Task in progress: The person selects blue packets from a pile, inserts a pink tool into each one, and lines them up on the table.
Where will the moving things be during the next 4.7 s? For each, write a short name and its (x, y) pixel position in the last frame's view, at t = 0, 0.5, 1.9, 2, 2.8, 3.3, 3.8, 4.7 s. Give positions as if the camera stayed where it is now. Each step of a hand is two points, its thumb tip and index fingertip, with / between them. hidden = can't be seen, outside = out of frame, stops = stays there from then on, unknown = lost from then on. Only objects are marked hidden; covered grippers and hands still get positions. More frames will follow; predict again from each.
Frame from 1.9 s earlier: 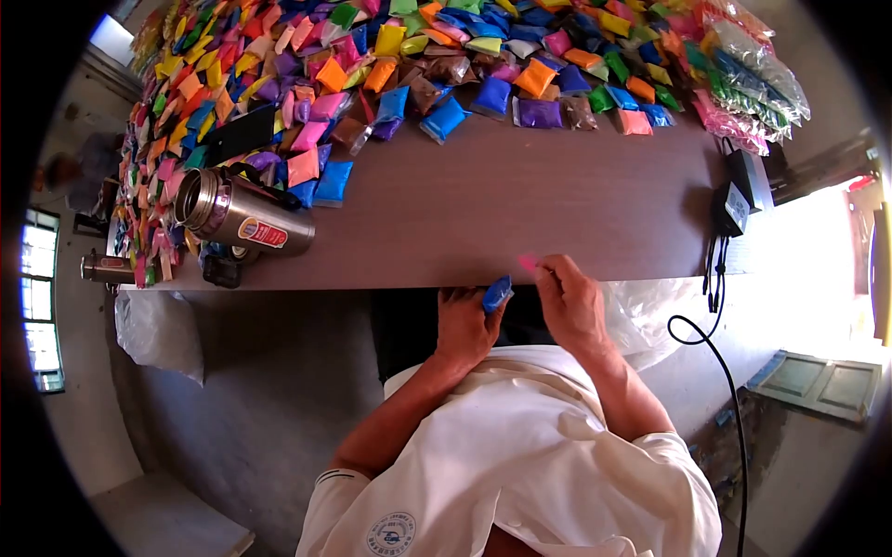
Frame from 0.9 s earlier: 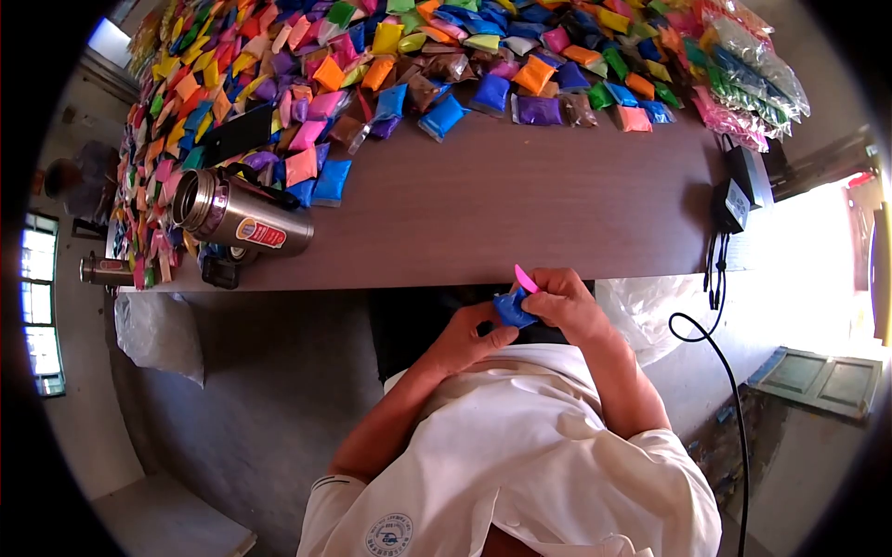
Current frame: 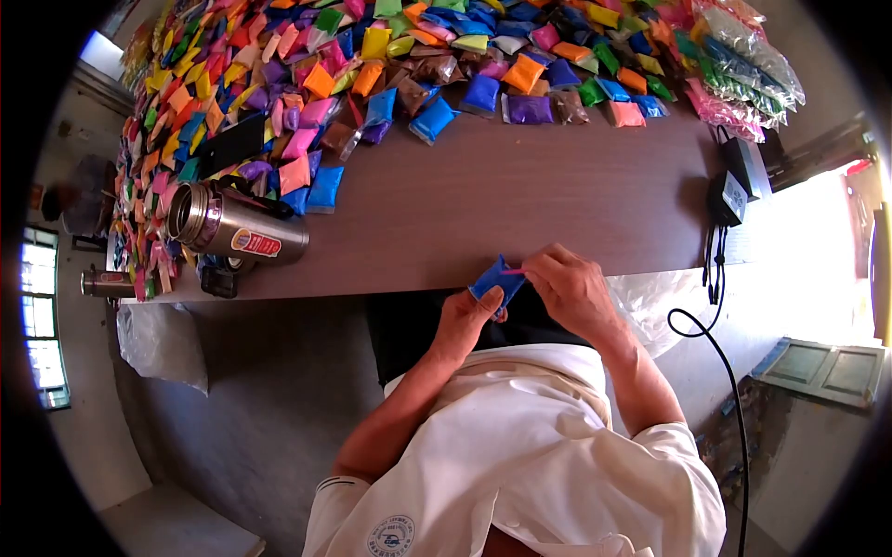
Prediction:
pink plastic tool: (514, 272) (505, 257) (501, 259) (502, 256) (512, 245) (508, 241) (534, 226) (636, 208)
left hand: (496, 288)/(504, 305) (496, 285)/(499, 309) (499, 290)/(500, 314) (499, 290)/(499, 314) (501, 295)/(494, 319) (501, 296)/(495, 322) stops
right hand: (531, 270)/(534, 267) (521, 253)/(522, 252) (519, 253)/(528, 256) (520, 250)/(527, 254) (531, 249)/(535, 248) (528, 247)/(531, 246) (549, 234)/(551, 232) (525, 279)/(542, 259)

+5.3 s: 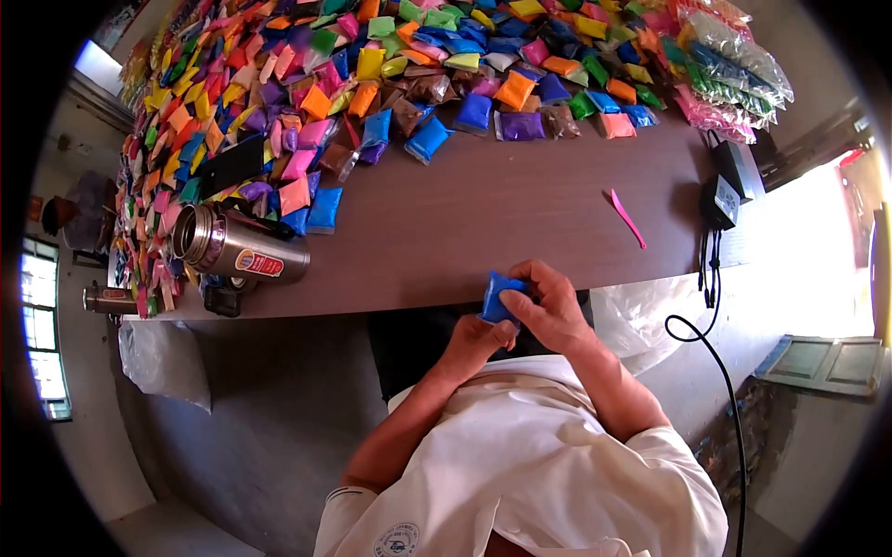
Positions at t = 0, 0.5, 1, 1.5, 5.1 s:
blue packet: (503, 298) (502, 328) (458, 243) (383, 216) (387, 218)
left hand: (505, 319)/(507, 338) (528, 345)/(522, 346) (483, 309)/(480, 330) (475, 304)/(477, 318) unknown
right hand: (504, 295)/(510, 280) (502, 334)/(507, 317) (455, 252)/(462, 236) (387, 221)/(388, 188) (645, 112)/(663, 126)

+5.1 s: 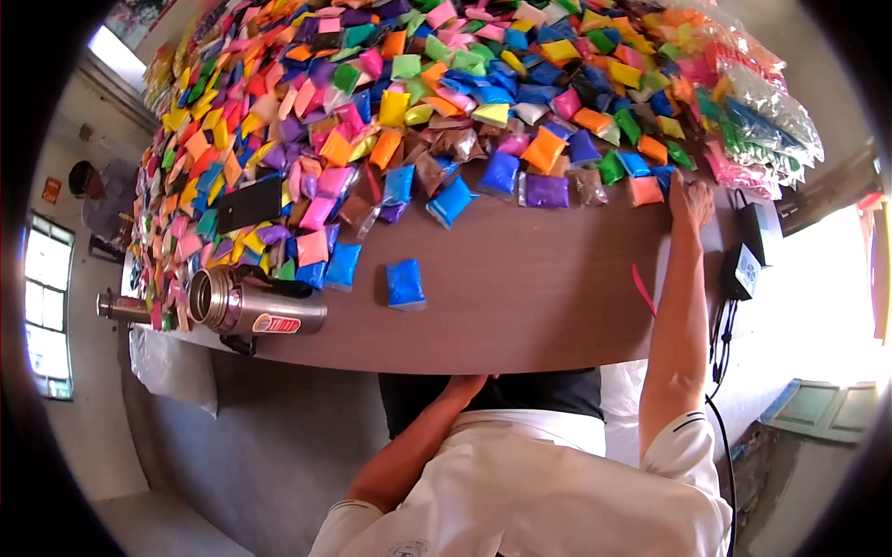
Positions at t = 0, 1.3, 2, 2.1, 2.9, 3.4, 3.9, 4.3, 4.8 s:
blue packet: (666, 175) (566, 254) (533, 331) (534, 338) (512, 356) (514, 348) (514, 340) (513, 341) (526, 340)
right hand: (674, 172)/(691, 184) (583, 243)/(576, 229) (550, 319)/(542, 306) (551, 325)/(543, 314) (535, 343)/(520, 343) (519, 356)/(510, 355) (519, 332)/(508, 334) (518, 333)/(509, 336) (517, 344)/(517, 331)

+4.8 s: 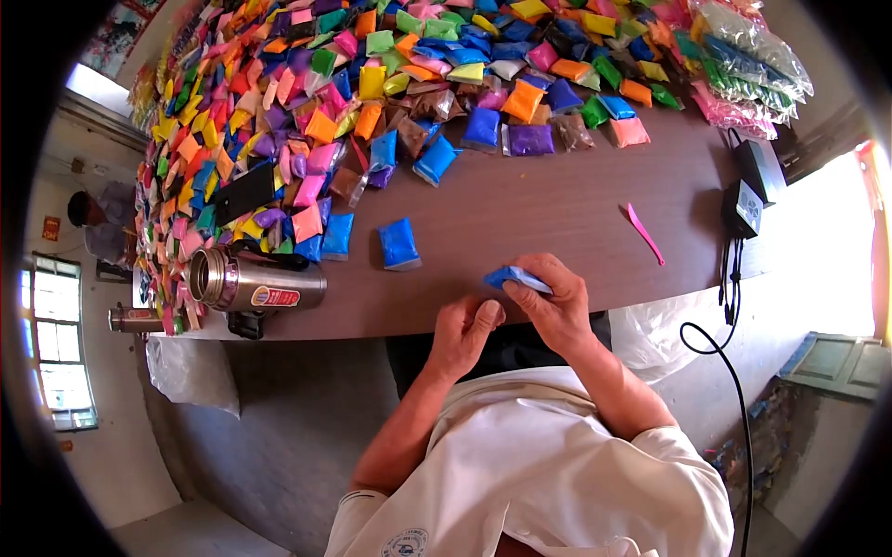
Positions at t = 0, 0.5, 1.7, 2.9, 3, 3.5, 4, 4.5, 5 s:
blue packet: (514, 278) (496, 289) (507, 291) (515, 291) (514, 291) (514, 292) (514, 295) (513, 293) (518, 281)
left hand: (493, 303)/(500, 314) (502, 306)/(499, 315) (513, 316)/(496, 316) (514, 315)/(500, 316) stops
right hand: (510, 289)/(510, 276) (525, 321)/(509, 280) (503, 284)/(499, 288) (516, 296)/(515, 304) (514, 298)/(512, 305) (508, 284)/(503, 285) (516, 289)/(508, 289) (510, 295)/(509, 297) (516, 281)/(512, 278)

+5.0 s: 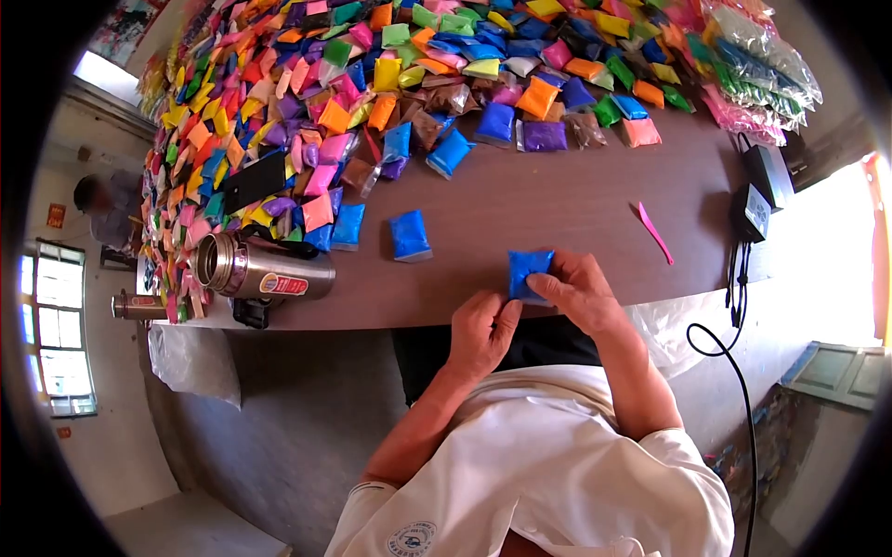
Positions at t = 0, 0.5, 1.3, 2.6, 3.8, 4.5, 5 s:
blue packet: (410, 235) (410, 235) (399, 238) (385, 230) stops
blue packet: (530, 276) (462, 231) (425, 231) (417, 228) stops
blue packet: hidden hidden hidden hidden (425, 117) (480, 194) (537, 279)
right hand: (528, 275)/(524, 273) (470, 238)/(472, 224) (433, 249)/(419, 224) (435, 190)/(436, 181) (434, 123)/(439, 112) (484, 183)/(481, 186) (552, 268)/(539, 268)

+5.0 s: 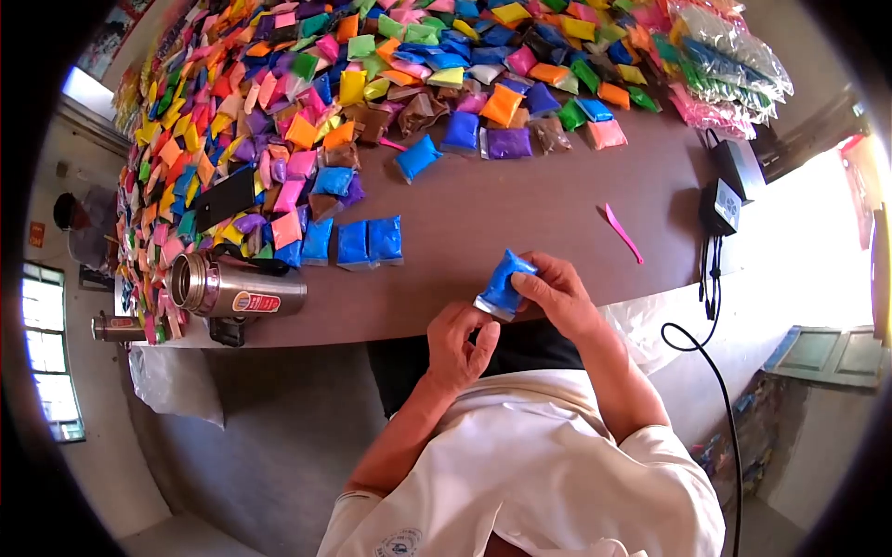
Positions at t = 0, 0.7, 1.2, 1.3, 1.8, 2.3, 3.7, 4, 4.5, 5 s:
blue packet: (505, 285) (490, 302) (489, 298) (489, 300) (487, 308) (483, 308) (506, 311) (502, 308) (498, 300) (493, 295)
right hand: (518, 274)/(506, 275) (498, 290)/(492, 293) (511, 293)/(495, 288) (508, 299)/(494, 292) (504, 302)/(491, 301) (496, 294)/(498, 280) (515, 321)/(495, 295) (498, 308)/(496, 312) (492, 313)/(495, 306) (509, 283)/(494, 285)

